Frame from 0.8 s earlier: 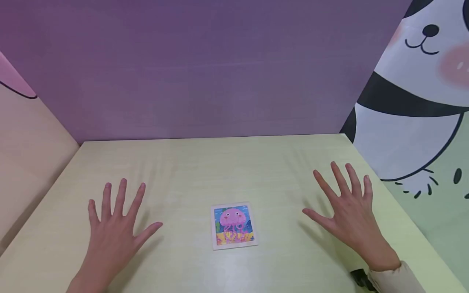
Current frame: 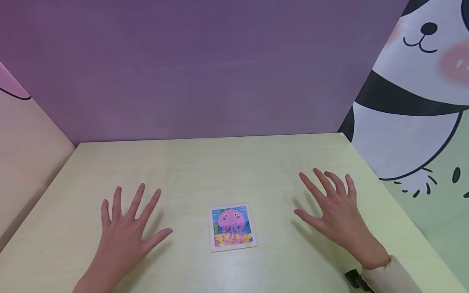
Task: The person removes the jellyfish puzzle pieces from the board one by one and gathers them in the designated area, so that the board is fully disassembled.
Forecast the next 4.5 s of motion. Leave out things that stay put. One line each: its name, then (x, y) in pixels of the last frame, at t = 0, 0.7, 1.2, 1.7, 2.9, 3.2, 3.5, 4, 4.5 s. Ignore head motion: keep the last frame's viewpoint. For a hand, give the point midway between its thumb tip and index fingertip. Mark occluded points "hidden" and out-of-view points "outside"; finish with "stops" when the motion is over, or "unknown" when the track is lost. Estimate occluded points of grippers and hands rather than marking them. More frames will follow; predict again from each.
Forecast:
blue and pink corner puzzle piece: (241, 213) (241, 213) (241, 213) (241, 213) (240, 211) (240, 210) (239, 209) (240, 205) (259, 185)
left hand: (178, 209) (203, 226) (223, 234) (227, 232) stops
right hand: (304, 190) (274, 203) (259, 206) (254, 208) (252, 210) (252, 209) (252, 208) (253, 202) (271, 183)

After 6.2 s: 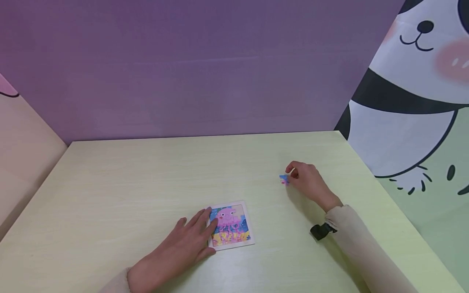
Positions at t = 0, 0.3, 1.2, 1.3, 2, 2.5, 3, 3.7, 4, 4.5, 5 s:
right hand: (294, 175) (288, 176) (253, 195) (249, 198) (239, 208) (239, 209) (240, 208) (240, 208) (241, 207) (241, 207) (244, 200)

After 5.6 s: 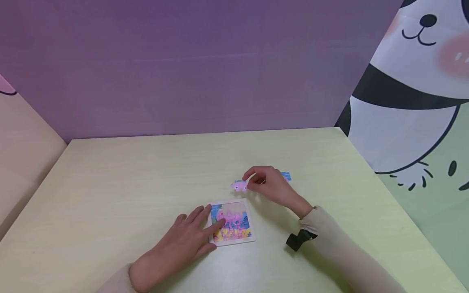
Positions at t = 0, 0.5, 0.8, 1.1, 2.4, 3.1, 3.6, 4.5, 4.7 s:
pink puzzle piece with jellyfish eyes: (240, 186) (254, 175) (262, 174) (269, 175) (267, 177) stops
right hand: (254, 182) (268, 172) (275, 171) (282, 171) (280, 173) (270, 177) (251, 187) (228, 206) (228, 207)

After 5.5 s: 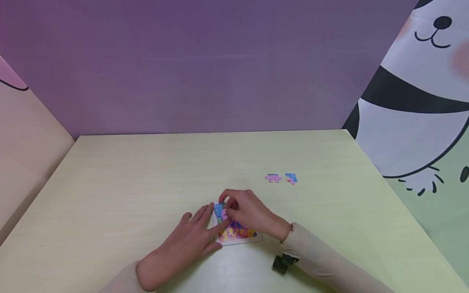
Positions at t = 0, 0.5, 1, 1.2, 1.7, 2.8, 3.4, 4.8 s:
blue and pink corner puzzle piece: (221, 210) (220, 209) (221, 204) (223, 200) (231, 187) (255, 179) stops
right hand: (232, 206) (232, 205) (234, 200) (236, 196) (243, 183) (265, 176) (266, 176) (258, 203)

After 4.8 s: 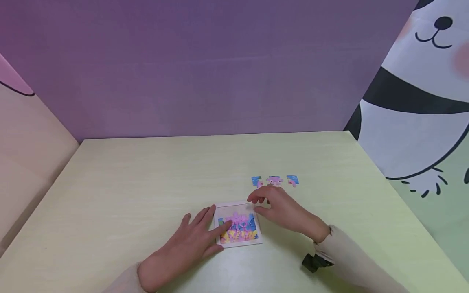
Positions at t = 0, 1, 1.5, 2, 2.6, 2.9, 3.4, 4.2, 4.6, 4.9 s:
pink and dark blue edge puzzle piece: (249, 221) (249, 220) (249, 220) (250, 218) (250, 219) (252, 219) (252, 214) (273, 208) (290, 196) (297, 196)
right hand: (259, 204) (256, 219) (257, 218) (257, 219) (260, 217) (262, 217) (262, 211) (284, 203) (298, 193) (305, 192)

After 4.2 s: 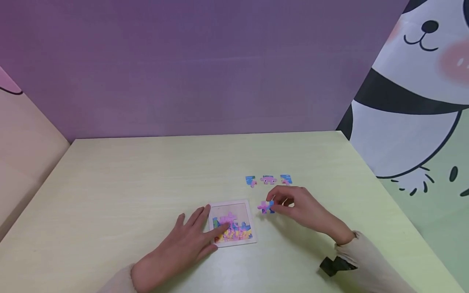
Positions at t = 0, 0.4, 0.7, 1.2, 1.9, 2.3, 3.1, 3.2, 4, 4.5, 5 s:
pink and dark blue edge puzzle piece: (267, 208) (283, 196) (290, 195) stops
right hand: (278, 203) (292, 193) (298, 192) (300, 193) (299, 193) (297, 193) (259, 199) (252, 201) (240, 214) stops

